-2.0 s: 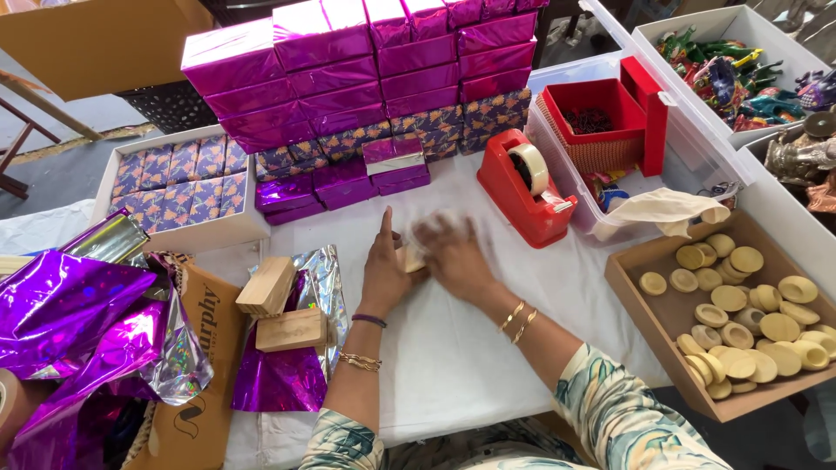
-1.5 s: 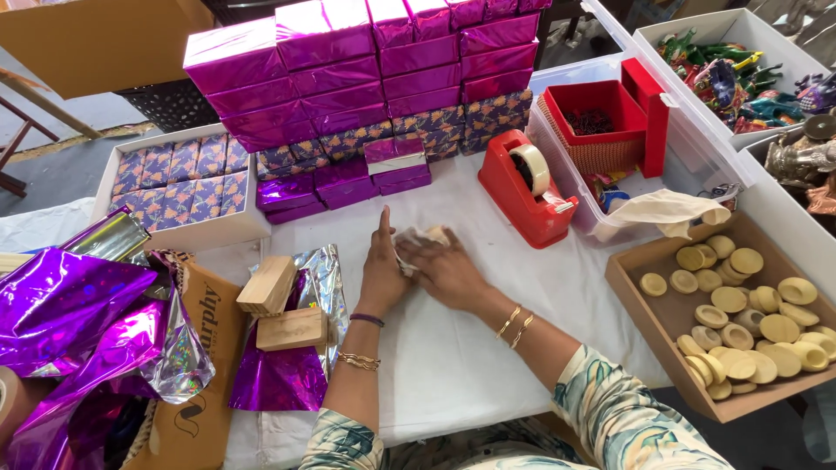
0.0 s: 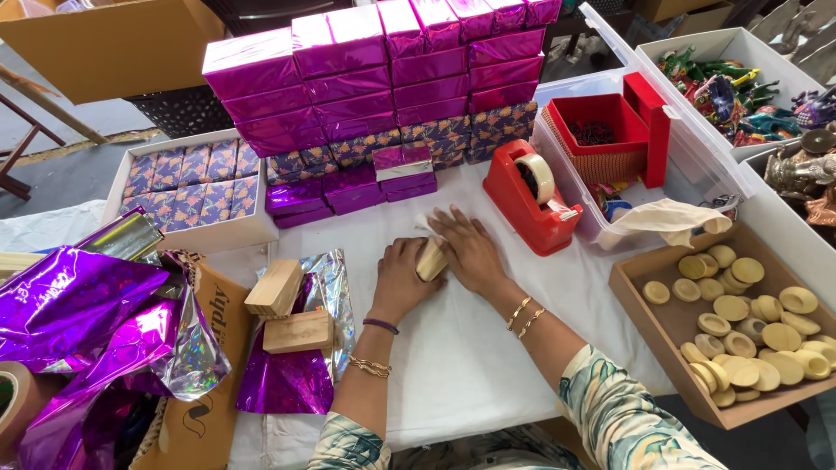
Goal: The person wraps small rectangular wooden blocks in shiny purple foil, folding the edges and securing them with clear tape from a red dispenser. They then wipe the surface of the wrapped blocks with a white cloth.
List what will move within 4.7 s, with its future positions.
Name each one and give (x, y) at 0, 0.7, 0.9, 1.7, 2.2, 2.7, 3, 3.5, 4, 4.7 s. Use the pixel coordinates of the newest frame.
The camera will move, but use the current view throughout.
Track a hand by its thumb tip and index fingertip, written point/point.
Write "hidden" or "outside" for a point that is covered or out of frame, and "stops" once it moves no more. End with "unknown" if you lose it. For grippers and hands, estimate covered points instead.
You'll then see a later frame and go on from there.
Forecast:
small rectangular wooden block: (432, 258) (439, 244) (423, 257) (434, 252) (428, 255) (441, 242) (433, 245) (426, 246) (426, 255) (444, 241)
small white cloth: (426, 231) (396, 257) (409, 250) (463, 224) (455, 227) (413, 263) (475, 220) (449, 236) (440, 246) (415, 263)
left hand: (442, 280)/(426, 243) (423, 273)/(411, 242) (435, 274)/(415, 251) (436, 271)/(422, 248) (431, 272)/(420, 251) (420, 275)/(414, 250) (437, 264)/(412, 232) (434, 275)/(415, 245) (433, 278)/(416, 242) (430, 272)/(422, 249)
right hand: (439, 245)/(428, 224) (421, 275)/(407, 247) (435, 258)/(421, 228) (453, 229)/(453, 221) (445, 250)/(436, 231) (428, 269)/(416, 249) (469, 223)/(468, 210) (442, 245)/(438, 233) (440, 258)/(430, 244) (431, 273)/(421, 244)

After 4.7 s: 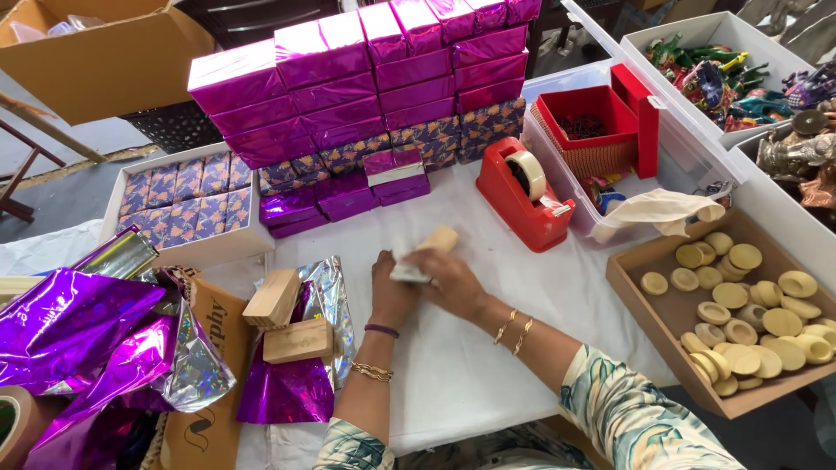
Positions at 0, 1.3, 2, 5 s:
small rectangular wooden block: (436, 244) (420, 264) (421, 265) (453, 180)
small white cloth: (408, 268) (436, 259) (434, 259) (473, 166)
left hand: (424, 275)/(415, 253) (431, 279)/(421, 255) (432, 279)/(423, 262) outside
right hand: (424, 277)/(413, 249) (431, 272)/(420, 258) (430, 265)/(423, 250) (466, 176)/(467, 153)

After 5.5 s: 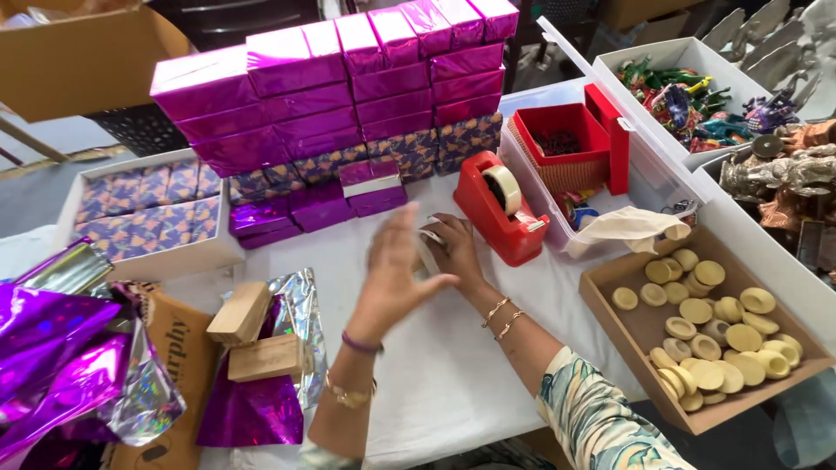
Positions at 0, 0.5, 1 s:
small rectangular wooden block: (411, 230) (405, 249) (399, 266)
small white cloth: (430, 244) (398, 261) (411, 254)
left hand: (454, 285)/(417, 220) (406, 272)/(369, 221) (406, 278)/(377, 226)
right hand: (427, 239)/(425, 227) (401, 252)/(393, 235) (416, 247)/(412, 229)

